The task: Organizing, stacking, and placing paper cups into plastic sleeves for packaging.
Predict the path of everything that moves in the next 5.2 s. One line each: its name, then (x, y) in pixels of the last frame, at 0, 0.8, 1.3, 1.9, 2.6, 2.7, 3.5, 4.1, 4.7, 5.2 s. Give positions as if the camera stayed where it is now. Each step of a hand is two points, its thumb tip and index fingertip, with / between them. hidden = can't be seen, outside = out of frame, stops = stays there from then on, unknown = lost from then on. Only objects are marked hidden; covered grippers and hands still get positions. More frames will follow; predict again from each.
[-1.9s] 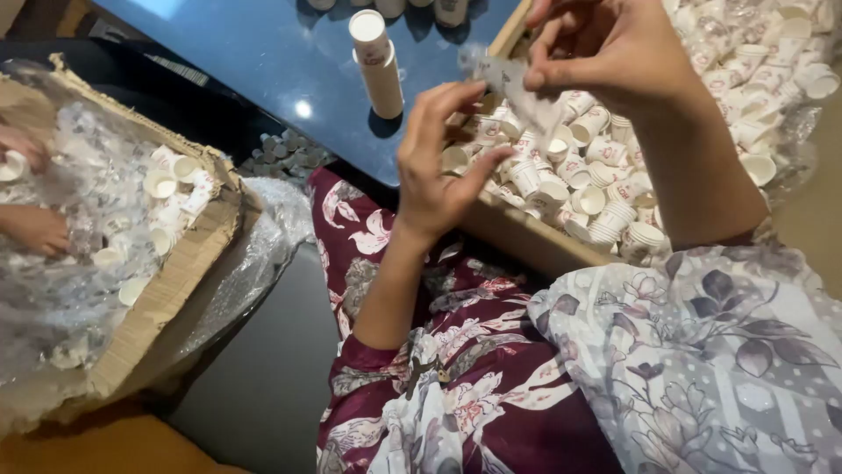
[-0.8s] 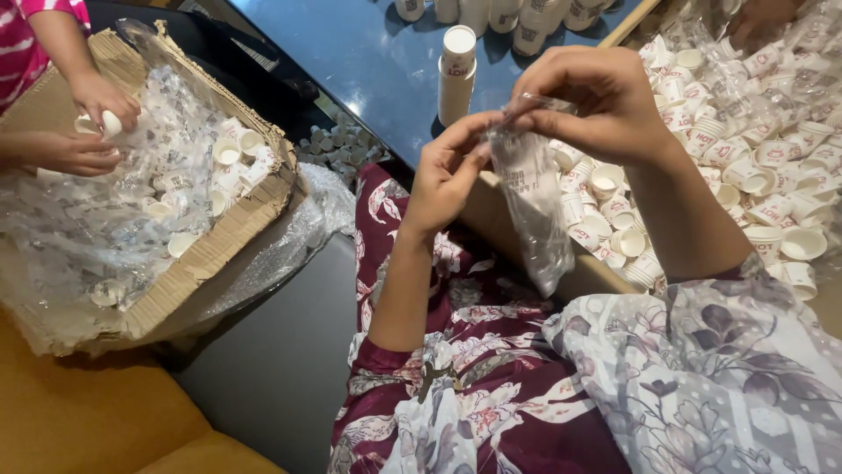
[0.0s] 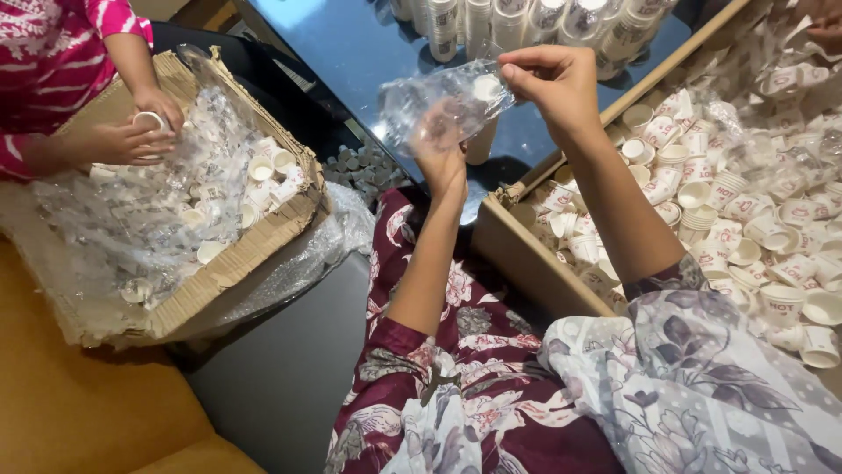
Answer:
stack of white paper cups: (483, 121) (482, 139) (472, 155) (492, 225) (489, 239) (485, 248) (469, 257) (419, 172) (510, 71) (503, 29)
clear printed plastic sleeve: (441, 105) (486, 150) (472, 161) (487, 219) (490, 237) (487, 245) (472, 258) (418, 174) (505, 76) (494, 35)
left hand: (466, 115)/(446, 103) (452, 120)/(447, 123) (427, 121)/(426, 118) (415, 143)/(391, 139) (445, 191)/(459, 206) (443, 188)/(457, 213) (403, 201)/(442, 194) (342, 168)/(356, 166) (581, 198)/(568, 194) (570, 219)/(568, 216)
right hand: (506, 70)/(502, 56) (478, 100)/(482, 101) (471, 103)/(472, 92) (460, 134)/(453, 140) (476, 127)/(487, 122) (469, 122)/(485, 121) (438, 184)/(449, 194) (464, 185)/(456, 152) (513, 94)/(525, 62) (502, 38)/outside

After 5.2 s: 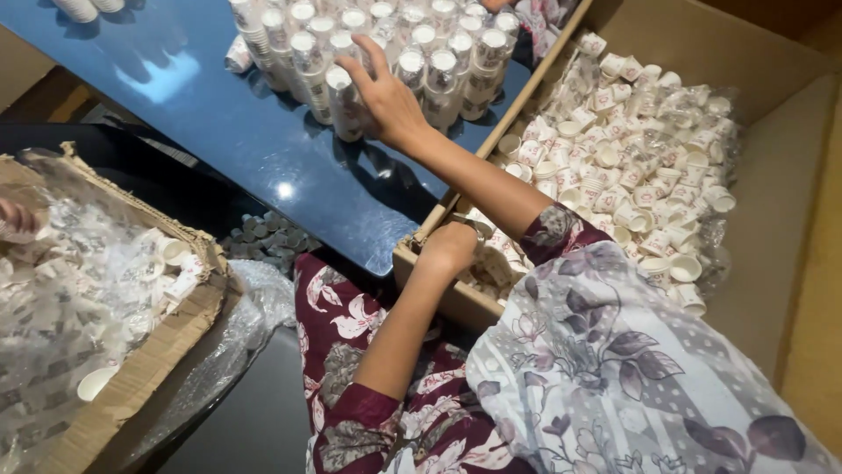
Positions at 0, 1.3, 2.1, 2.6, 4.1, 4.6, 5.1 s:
stack of white paper cups: (345, 103) (346, 115) (343, 114) (335, 131) (336, 95) (352, 110) (352, 110)
clear printed plastic sleeve: (345, 103) (346, 115) (343, 114) (335, 131) (336, 95) (352, 110) (352, 110)
left hand: (469, 249)/(467, 245) (477, 224)/(471, 219) (340, 176)/(338, 176) (320, 178)/(324, 161) (367, 176)/(336, 151) (366, 175)/(354, 161) (529, 227)/(529, 211)
right hand: (354, 103)/(346, 58) (338, 144)/(338, 112) (337, 134)/(333, 111) (337, 158)/(330, 113) (325, 113)/(367, 120) (576, 132)/(582, 132) (552, 200)/(555, 200)

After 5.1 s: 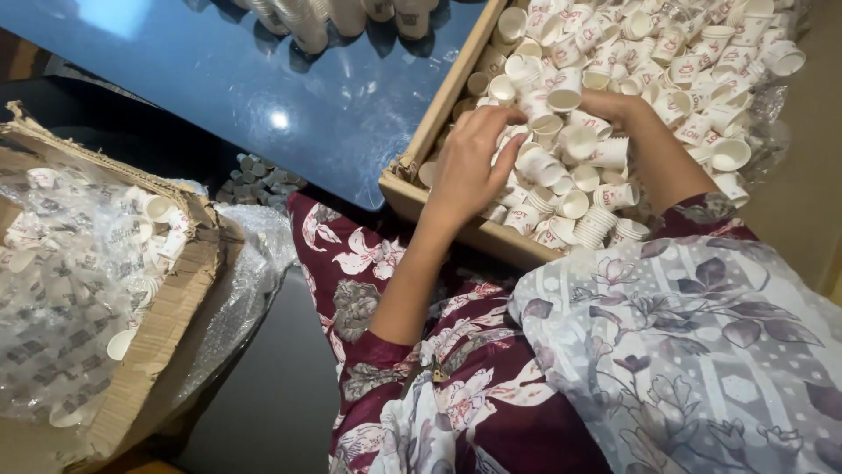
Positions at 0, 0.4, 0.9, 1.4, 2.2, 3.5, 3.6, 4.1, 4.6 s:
stack of white paper cups: hidden hidden (588, 78) (579, 85) (563, 98) (560, 110) (566, 114) (546, 114) (548, 113)
left hand: (519, 135)/(517, 115) (513, 162)/(499, 137) (509, 200)/(497, 149) (509, 182)/(501, 139) (544, 103)/(543, 92) (556, 120)/(541, 100) (566, 122)/(559, 102) (552, 119)/(536, 98) (554, 124)/(556, 119)
right hand: (557, 96)/(561, 95) (537, 128)/(533, 116) (572, 106)/(588, 64) unknown

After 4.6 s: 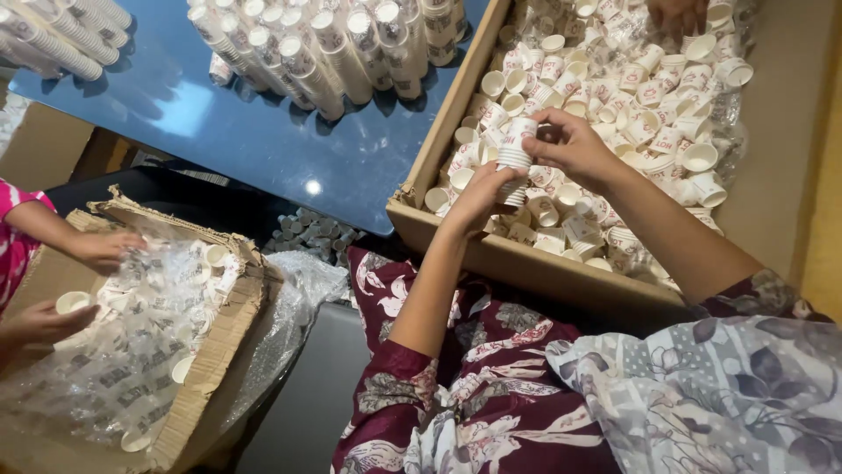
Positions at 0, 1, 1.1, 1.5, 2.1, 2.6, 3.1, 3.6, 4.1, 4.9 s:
stack of white paper cups: (514, 163) (504, 162) (506, 162) (506, 165) (529, 170) (520, 169) (514, 166) (516, 169) (536, 170) (524, 157)
left hand: (520, 172)/(524, 167) (506, 147)/(514, 158) (507, 149)/(514, 158) (509, 152)/(516, 160) (529, 162)/(535, 159) (517, 148)/(533, 155) (514, 148)/(516, 145) (515, 153)/(521, 154) (543, 174)/(538, 160) (525, 158)/(514, 130)
right hand: (532, 137)/(528, 127) (517, 241)/(520, 227) (509, 229)/(514, 224) (513, 244)/(501, 232) (553, 149)/(537, 101) (538, 148)/(526, 110) (541, 233)/(535, 226) (539, 181)/(532, 156) (560, 152)/(546, 138) (534, 238)/(521, 225)

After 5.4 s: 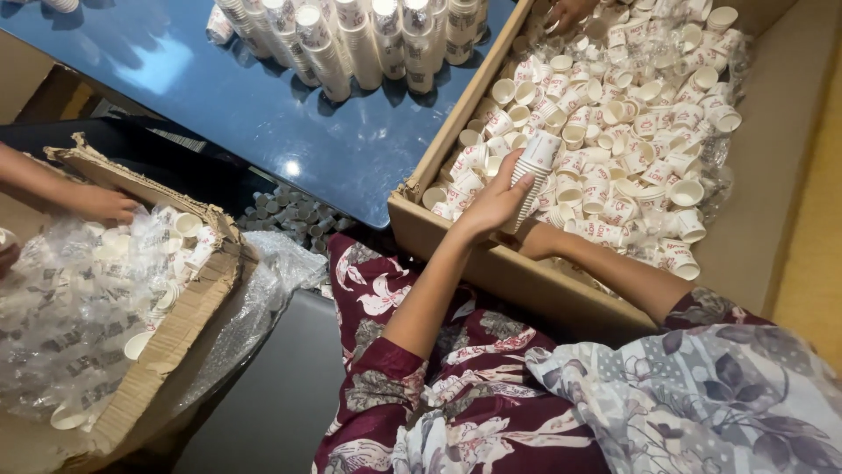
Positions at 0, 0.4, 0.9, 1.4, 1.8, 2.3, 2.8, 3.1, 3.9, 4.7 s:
stack of white paper cups: (529, 178) (520, 174) (519, 181) (501, 191) (495, 170) (493, 166) (466, 180) (462, 185) (454, 187) (471, 184)
left hand: (531, 176)/(523, 149) (519, 169)/(516, 145) (517, 180)/(514, 159) (506, 181)/(496, 160) (501, 160)/(490, 134) (495, 165)/(492, 144) (462, 176)/(460, 154) (452, 183)/(450, 160) (442, 184)/(441, 161) (464, 199)/(460, 165)
right hand: (504, 256)/(492, 240) (510, 214)/(508, 210) (550, 144)/(541, 129) (508, 163)/(500, 150) (499, 143)/(493, 117) (503, 137)/(494, 106) (514, 144)/(504, 137) (507, 157)/(493, 150) (468, 172)/(467, 159) (508, 150)/(501, 145)

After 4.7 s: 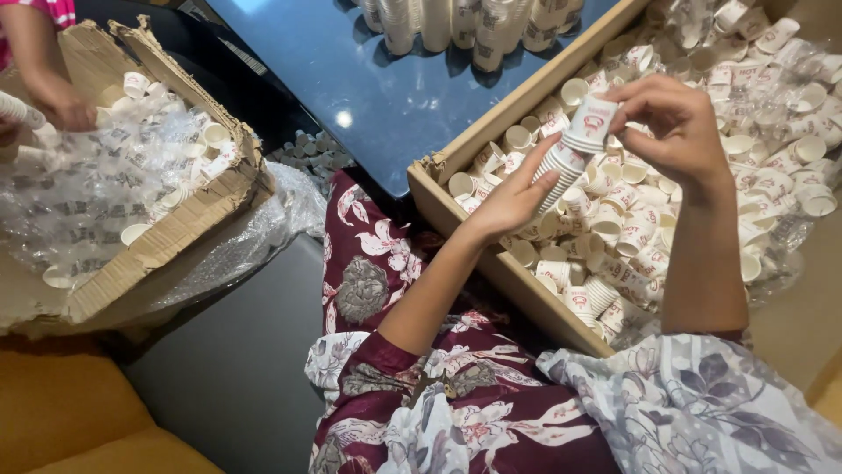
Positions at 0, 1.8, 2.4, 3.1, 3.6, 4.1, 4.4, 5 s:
stack of white paper cups: (568, 155) (429, 65) (402, 68) (426, 76) stops
clear printed plastic sleeve: hidden hidden hidden (822, 208) (785, 190) (633, 177) (600, 213) (506, 227)
left hand: (555, 169)/(559, 136) (417, 95)/(399, 38) (412, 88)/(384, 57) (584, 173)/(586, 146) (585, 223)/(582, 187) (599, 190)/(583, 125) (563, 159)/(562, 115) (474, 146)/(475, 138)
right hand: (624, 128)/(621, 121) (627, 358)/(621, 330) unknown

